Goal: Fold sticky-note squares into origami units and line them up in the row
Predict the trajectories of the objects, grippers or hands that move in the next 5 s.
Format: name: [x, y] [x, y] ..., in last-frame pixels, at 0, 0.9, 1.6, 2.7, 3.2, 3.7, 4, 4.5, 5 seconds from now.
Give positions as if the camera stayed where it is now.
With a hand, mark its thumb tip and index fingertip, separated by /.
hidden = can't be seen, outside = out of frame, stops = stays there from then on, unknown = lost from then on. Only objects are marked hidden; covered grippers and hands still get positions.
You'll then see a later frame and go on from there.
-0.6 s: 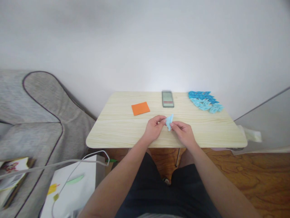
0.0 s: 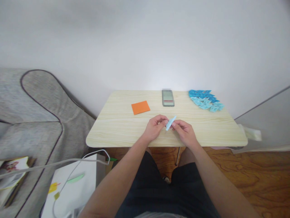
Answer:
light blue folded sticky note: [170, 124] [170, 124] [171, 122] [170, 123] [172, 125] [172, 124] [172, 125] [173, 126] [173, 128]
left hand: [168, 121]/[169, 121] [168, 123]/[168, 123] [170, 127]/[169, 124] [168, 125]/[168, 123] [168, 124]/[169, 124] [169, 124]/[169, 122] [169, 125]/[169, 122] stops
right hand: [173, 124]/[170, 125] [171, 126]/[171, 126] [172, 125]/[172, 128] [172, 126]/[170, 126] [174, 125]/[174, 120] [174, 125]/[175, 117] [174, 125]/[175, 116] [172, 125]/[173, 119] [171, 126]/[172, 118]

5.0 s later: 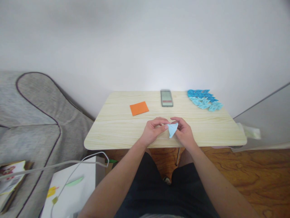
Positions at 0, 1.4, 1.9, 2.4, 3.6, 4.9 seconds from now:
light blue folded sticky note: [172, 129] [171, 132] [172, 136] [174, 136] [173, 131] [173, 136]
left hand: [169, 127]/[171, 124] [169, 126]/[168, 126] [169, 129]/[168, 129] [173, 132]/[172, 130] [172, 137]/[172, 134] [174, 134]/[174, 134]
right hand: [170, 127]/[171, 119] [173, 130]/[171, 126] [176, 136]/[171, 131] [176, 134]/[175, 134] [175, 135]/[176, 125] [176, 135]/[176, 135]

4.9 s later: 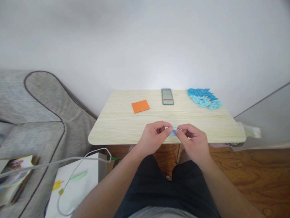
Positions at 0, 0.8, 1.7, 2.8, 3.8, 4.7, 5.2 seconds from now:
light blue folded sticky note: [174, 131] [173, 134] [171, 132] [175, 137] [176, 134] [174, 132] [173, 135]
left hand: [174, 129]/[174, 129] [173, 129]/[171, 133] [169, 128]/[169, 133] [175, 140]/[169, 145] [173, 137]/[174, 140] [169, 135]/[169, 139] [170, 135]/[170, 136]
right hand: [176, 130]/[176, 131] [177, 130]/[178, 135] [173, 139]/[174, 142] [177, 136]/[178, 139] [179, 132]/[178, 139] [172, 141]/[170, 139] [173, 140]/[175, 143]

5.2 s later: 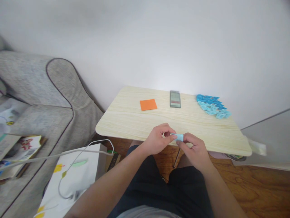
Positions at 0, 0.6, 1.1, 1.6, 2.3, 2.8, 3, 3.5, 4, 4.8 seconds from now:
light blue folded sticky note: [179, 137] [177, 132] [176, 131] [175, 132] [173, 133] stops
left hand: [177, 137]/[177, 137] [174, 133]/[175, 131] [173, 130]/[174, 129] [172, 135]/[174, 132] [169, 134]/[169, 134] [169, 132]/[167, 133] [170, 131]/[167, 133] [169, 130]/[167, 132] [170, 130]/[171, 130] [170, 130]/[173, 130]
right hand: [179, 142]/[180, 145] [183, 135]/[179, 133] [181, 133]/[180, 130] [179, 134]/[178, 132] [177, 134]/[177, 134] [177, 133]/[177, 135] [177, 131]/[177, 134] [176, 130]/[179, 134] [176, 130]/[178, 134] [177, 133]/[176, 133]

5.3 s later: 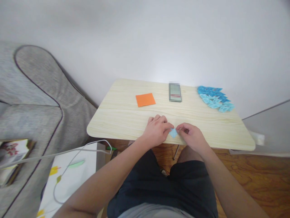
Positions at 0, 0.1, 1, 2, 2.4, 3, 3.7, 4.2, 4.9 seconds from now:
light blue folded sticky note: [174, 133] [174, 133] [169, 139] [181, 129] [177, 130] [175, 132] stops
left hand: [171, 129]/[173, 128] [171, 131]/[173, 131] [165, 144]/[169, 138] [176, 135]/[179, 132] [173, 130]/[174, 132] [173, 135]/[172, 136] [171, 131]/[169, 133] stops
right hand: [180, 130]/[177, 130] [180, 130]/[177, 130] [175, 137]/[171, 136] [180, 130]/[183, 124] [185, 133]/[183, 128] [181, 135]/[179, 134] [178, 131]/[180, 134] stops

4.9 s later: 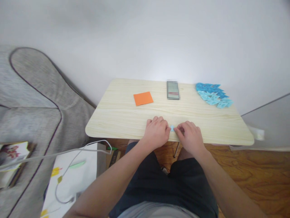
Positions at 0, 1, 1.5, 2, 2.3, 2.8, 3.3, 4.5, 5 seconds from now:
light blue folded sticky note: [172, 128] [172, 128] [172, 129] [172, 128] [172, 123] [170, 113] [174, 116] [172, 116] [171, 118]
left hand: [170, 128]/[166, 130] [169, 128]/[172, 127] [169, 128]/[172, 127] [171, 132]/[172, 127] [170, 123]/[172, 124] [168, 115]/[170, 114] [169, 117]/[173, 115] [170, 116]/[170, 116] [172, 118]/[171, 119]
right hand: [176, 128]/[179, 130] [173, 129]/[175, 128] [179, 130]/[176, 130] [177, 130]/[176, 127] [178, 124]/[176, 126] [176, 113]/[172, 116] [177, 116]/[174, 112] [174, 116]/[172, 116] [173, 118]/[172, 117]

